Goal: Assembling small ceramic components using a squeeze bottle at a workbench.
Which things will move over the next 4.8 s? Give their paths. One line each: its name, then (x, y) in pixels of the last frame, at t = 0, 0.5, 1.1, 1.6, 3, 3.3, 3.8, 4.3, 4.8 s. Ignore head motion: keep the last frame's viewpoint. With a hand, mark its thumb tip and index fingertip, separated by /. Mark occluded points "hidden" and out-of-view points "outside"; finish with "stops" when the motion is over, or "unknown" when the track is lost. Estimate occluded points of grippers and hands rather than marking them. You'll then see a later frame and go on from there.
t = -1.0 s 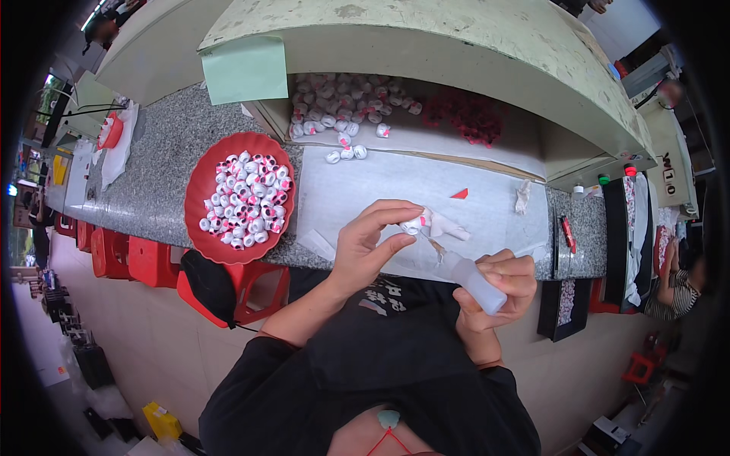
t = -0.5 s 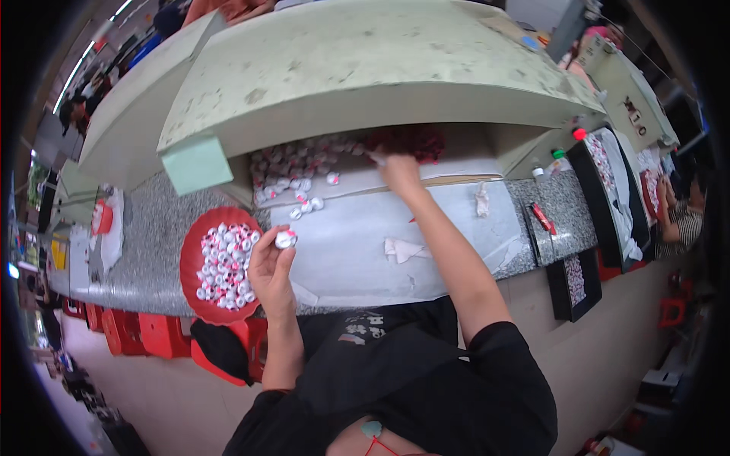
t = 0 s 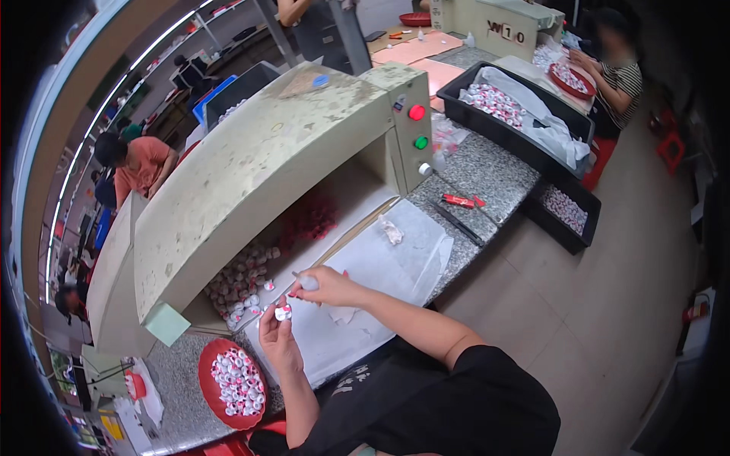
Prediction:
translucent squeeze bottle: (308, 283) (340, 286) (324, 315) (315, 334) (315, 322) (338, 311) (342, 292) (320, 357) (320, 360)
small white and pink figurine head: (283, 312) (302, 312) (295, 330) (296, 345) hidden hidden hidden hidden hidden
small white and pink figurine head: (269, 285) (269, 285) (269, 285) (269, 285) (269, 285) (270, 283) (276, 325) (276, 340) (277, 342)
tiny dark pink component: (290, 295) (314, 304) (301, 333) hidden hidden hidden hidden hidden hidden
left hand: (286, 323)/(272, 307) (308, 324)/(292, 305) (301, 340)/(287, 324) (296, 355)/(289, 341) (252, 349)/(240, 340) (277, 284)/(266, 285) (284, 330)/(275, 315) (281, 351)/(270, 330) (283, 352)/(271, 332)
right hand: (298, 298)/(297, 293) (319, 299)/(321, 300) (304, 330)/(307, 326) (304, 355)/(290, 336) (315, 338)/(299, 312) (341, 321)/(330, 309) (337, 303)/(343, 280) (315, 372)/(312, 350) (315, 372)/(314, 353)

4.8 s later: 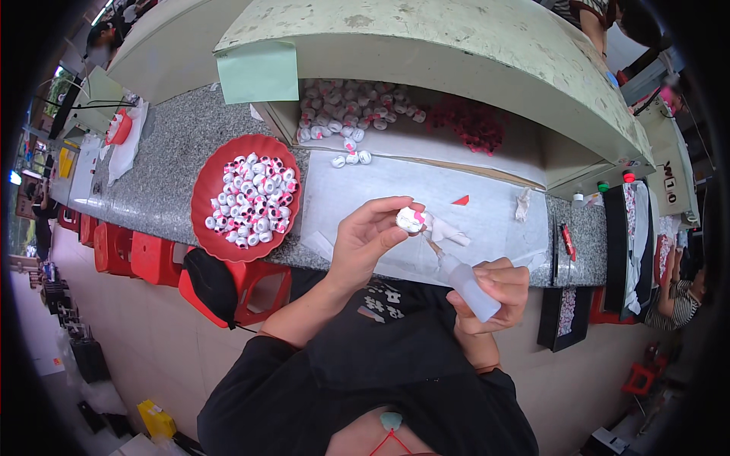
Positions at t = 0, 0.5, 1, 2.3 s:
translucent squeeze bottle: (472, 292) (471, 294) (469, 292) (440, 166)
small white and pink figurine head: (411, 220) (418, 224) (419, 227) (345, 186)
left hand: (405, 235)/(405, 200) (410, 239)/(412, 206) (414, 245)/(420, 216) (344, 202)/(340, 173)
right hand: (442, 294)/(480, 283) (440, 296)/(480, 286) (436, 296)/(476, 283) (444, 169)/(439, 157)

